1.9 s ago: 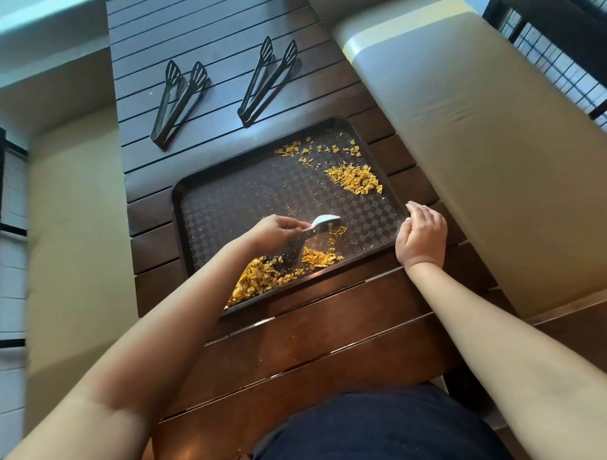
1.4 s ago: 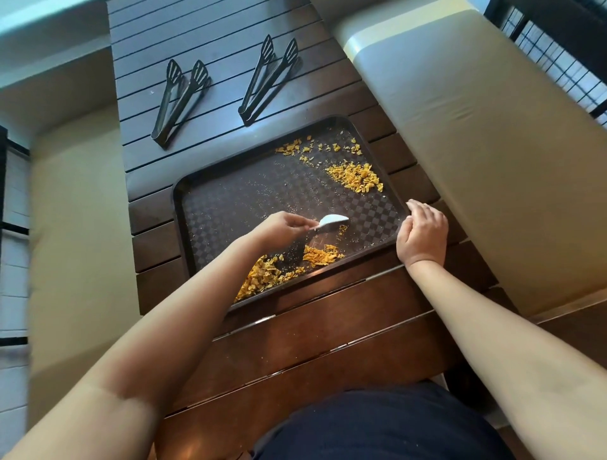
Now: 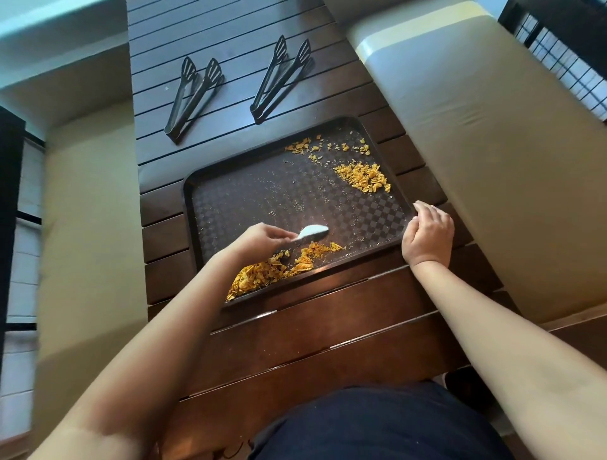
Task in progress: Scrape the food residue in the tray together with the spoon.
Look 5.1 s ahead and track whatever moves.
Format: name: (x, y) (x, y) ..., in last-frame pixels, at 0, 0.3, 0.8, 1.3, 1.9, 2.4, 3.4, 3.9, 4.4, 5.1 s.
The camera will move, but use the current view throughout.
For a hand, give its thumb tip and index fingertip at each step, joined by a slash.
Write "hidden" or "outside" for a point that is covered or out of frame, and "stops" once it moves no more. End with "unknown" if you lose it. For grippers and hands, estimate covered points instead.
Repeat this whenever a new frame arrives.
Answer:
white plastic spoon: (309, 231) (318, 229) (306, 243) (310, 253) (294, 254) (299, 259) (289, 266) (306, 256) (294, 235) (294, 259)
yellow food crumbs: (268, 270) (272, 271) (259, 271) (263, 270) (251, 274) (254, 277) (260, 270) (261, 278) (252, 272) (249, 276)
left hand: (290, 241)/(298, 240) (299, 233)/(307, 233) (289, 242)/(295, 242) (296, 244)/(297, 244) (279, 245)/(282, 246) (280, 252)/(282, 252) (272, 264)/(274, 261) (292, 253)/(293, 251) (275, 235)/(279, 235) (271, 257)/(277, 259)

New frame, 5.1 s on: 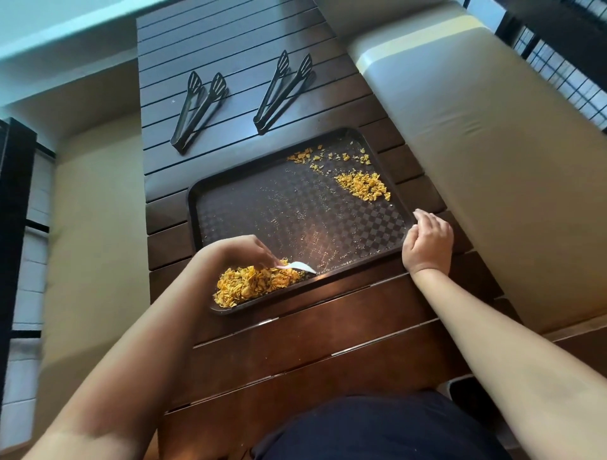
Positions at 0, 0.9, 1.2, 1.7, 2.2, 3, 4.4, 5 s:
white plastic spoon: (296, 266) (271, 170) (298, 155) (320, 162) (351, 206) (347, 215) (347, 230) (346, 248)
yellow food crumbs: (251, 283) (272, 267) stops
left hand: (273, 263)/(279, 266) (263, 183)/(269, 179) (293, 168)/(296, 168) (302, 181)/(308, 176) (326, 212)/(338, 213) (321, 221)/(335, 219) (320, 239)/(334, 237) (319, 243)/(335, 246)

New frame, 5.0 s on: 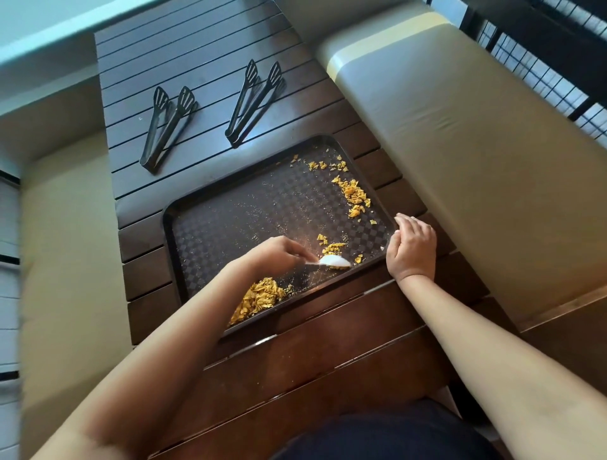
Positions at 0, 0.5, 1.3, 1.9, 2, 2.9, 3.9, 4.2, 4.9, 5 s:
white plastic spoon: (330, 261) (332, 238) (319, 255) (316, 268) (298, 275) (325, 238) (297, 267) (322, 254) (306, 247) (308, 258)
yellow food crumbs: (258, 297) (258, 297) (258, 297) (247, 300) (243, 301) (259, 298) (242, 304) (256, 299) (248, 298) (251, 299)
left hand: (302, 258)/(318, 260) (306, 242)/(320, 243) (291, 257)/(305, 257) (287, 261)/(301, 265) (274, 266)/(286, 270) (302, 246)/(316, 247) (267, 271)/(281, 272) (296, 257)/(309, 258) (282, 250)/(295, 250) (285, 256)/(297, 256)

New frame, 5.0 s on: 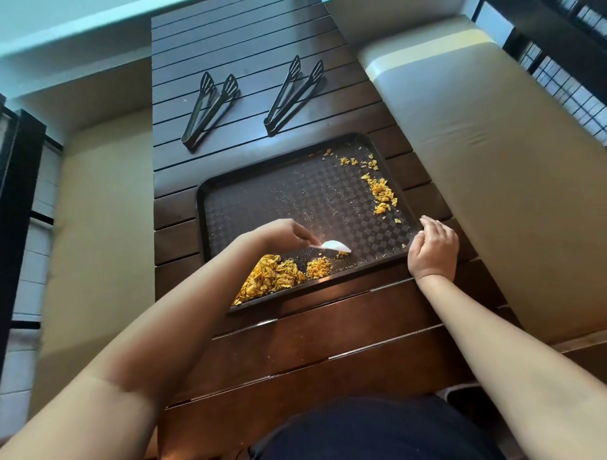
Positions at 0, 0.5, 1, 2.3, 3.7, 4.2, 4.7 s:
white plastic spoon: (331, 246) (317, 240) (306, 248) (303, 224) (362, 182) (360, 193) (367, 234)
left hand: (309, 241)/(320, 243) (295, 238)/(307, 240) (282, 247)/(294, 249) (276, 226)/(288, 226) (339, 190)/(353, 193) (334, 200)/(346, 202) (348, 228)/(355, 232)

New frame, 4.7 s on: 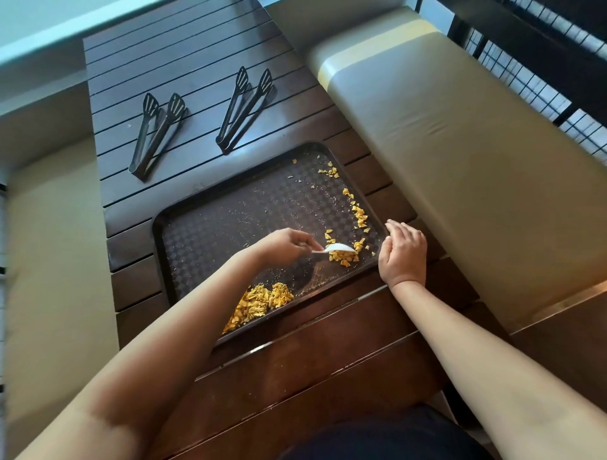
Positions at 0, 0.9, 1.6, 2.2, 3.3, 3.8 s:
white plastic spoon: (335, 248) (355, 249) (297, 224) (334, 230) (302, 276) (323, 247)
yellow food crumbs: (256, 304) (256, 304) (256, 304) (256, 304) (242, 307) (263, 300)
left hand: (314, 245)/(323, 247) (341, 246)/(344, 247) (281, 235)/(287, 233) (317, 240)/(324, 239) (288, 270)/(289, 267) (304, 252)/(309, 252)

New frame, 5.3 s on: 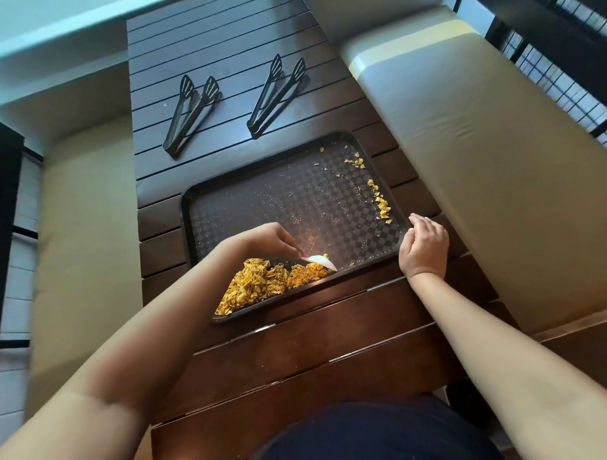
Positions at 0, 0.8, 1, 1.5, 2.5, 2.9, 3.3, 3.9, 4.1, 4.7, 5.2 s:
white plastic spoon: (320, 260) (351, 224) (351, 244) (359, 249) (293, 272) (301, 268) (314, 267) (313, 269) (281, 277) (270, 278) (266, 282)
yellow food crumbs: (265, 282) (290, 275) (290, 276) (293, 276) (266, 293) (275, 292) (278, 291) (239, 292) stops
left hand: (300, 252)/(305, 253) (336, 221)/(337, 225) (333, 239)/(335, 241) (341, 244)/(341, 246) (281, 265)/(283, 265) (288, 266)/(291, 265) (296, 267)/(297, 266) (291, 286)/(298, 266) (266, 295)/(269, 279) (250, 299)/(259, 285) (249, 310)/(254, 291)

